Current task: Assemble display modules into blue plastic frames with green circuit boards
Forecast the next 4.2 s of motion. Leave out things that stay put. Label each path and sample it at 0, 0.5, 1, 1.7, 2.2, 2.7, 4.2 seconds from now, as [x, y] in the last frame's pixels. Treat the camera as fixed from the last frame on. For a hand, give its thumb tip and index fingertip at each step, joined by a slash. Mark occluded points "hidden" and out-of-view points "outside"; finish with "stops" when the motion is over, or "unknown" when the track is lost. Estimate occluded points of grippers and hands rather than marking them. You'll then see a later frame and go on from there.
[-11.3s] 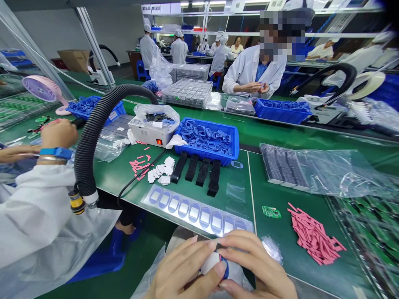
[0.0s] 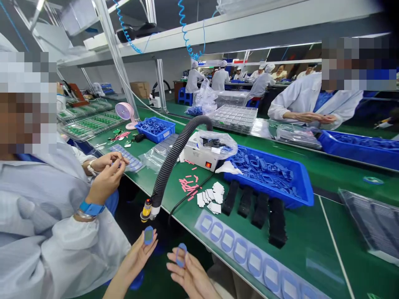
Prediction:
blue display module with white backing: [148, 237] [129, 240] [122, 257] [212, 277] [251, 276] [268, 282] outside
thin blue oval faceplate: [181, 255] [149, 238] [144, 230] [274, 291] outside hidden outside
left hand: [143, 223]/[146, 218] [113, 156]/[119, 153] [94, 170]/[122, 161] [205, 267]/[209, 255] [237, 266]/[247, 253] [272, 286]/[262, 268] outside
right hand: [186, 254]/[173, 251] [157, 232]/[145, 236] [151, 223]/[138, 230] [285, 282]/[254, 280] outside unknown

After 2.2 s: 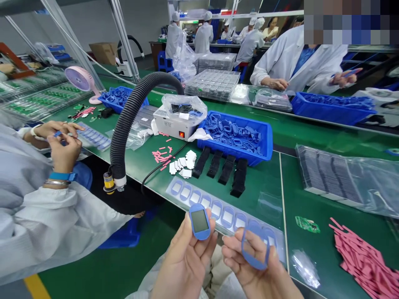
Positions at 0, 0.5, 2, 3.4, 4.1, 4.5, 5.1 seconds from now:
blue display module with white backing: [199, 222] [207, 223] [222, 243] [234, 254] [236, 249] [237, 238] [242, 244]
thin blue oval faceplate: [255, 247] hidden [226, 247] hidden hidden hidden hidden
left hand: [190, 217]/[198, 206] [207, 226]/[207, 214] [216, 251]/[226, 244] [225, 257]/[231, 256] [230, 251]/[234, 251] [233, 240]/[237, 239] [236, 246]/[240, 243]

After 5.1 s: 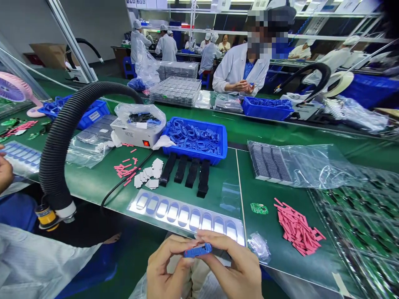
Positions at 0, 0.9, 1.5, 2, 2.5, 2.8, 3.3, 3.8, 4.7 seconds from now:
blue display module with white backing: [198, 250] [209, 261] [216, 292] [216, 281] [216, 271] [220, 260] [219, 263] [212, 255] [214, 257]
green circuit board: [259, 208] [259, 208] [259, 208] [258, 206] [250, 217] [231, 237] [231, 238] [228, 260] [218, 261]
left hand: [192, 254]/[195, 249] [208, 277]/[194, 234] [208, 272]/[220, 248] unknown
right hand: [200, 250]/[202, 242] [218, 262]/[217, 250] [215, 275]/[206, 273] [258, 207]/[250, 202] [254, 207]/[251, 208] [240, 235]/[232, 231] [238, 246]/[230, 227] [227, 273]/[226, 243] [231, 270]/[227, 251]

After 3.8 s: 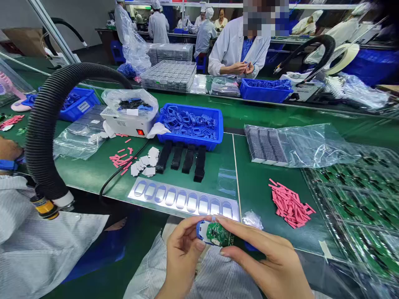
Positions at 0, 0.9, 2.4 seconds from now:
green circuit board: [219, 234] [211, 236] [211, 240]
left hand: [206, 237]/[205, 219] [212, 246]/[204, 232] [202, 230]/[208, 222]
right hand: [220, 246]/[218, 220] [224, 244]/[218, 226] [215, 239]/[212, 235]

